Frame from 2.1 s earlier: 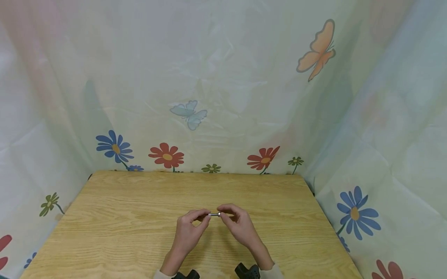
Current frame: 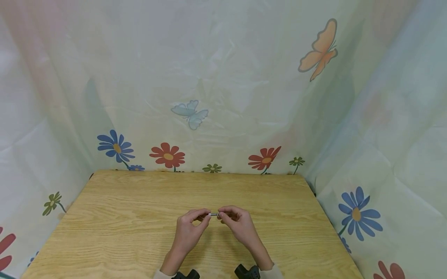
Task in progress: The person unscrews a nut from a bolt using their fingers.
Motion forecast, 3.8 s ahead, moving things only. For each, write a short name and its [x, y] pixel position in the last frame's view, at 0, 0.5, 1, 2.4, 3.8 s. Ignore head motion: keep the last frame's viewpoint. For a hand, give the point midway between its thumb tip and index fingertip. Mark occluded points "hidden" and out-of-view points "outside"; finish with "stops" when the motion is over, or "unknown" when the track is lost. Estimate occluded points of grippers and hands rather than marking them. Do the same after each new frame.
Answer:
silver metal bolt: [213, 214] [212, 215] [211, 216] [211, 224] [212, 225]
small metal nut: [219, 214] [220, 215] [222, 216] [222, 223] [218, 225]
left hand: [221, 214] [219, 217] [218, 218] [219, 223] [219, 226]
right hand: [227, 212] [229, 213] [231, 215] [231, 223] [226, 223]

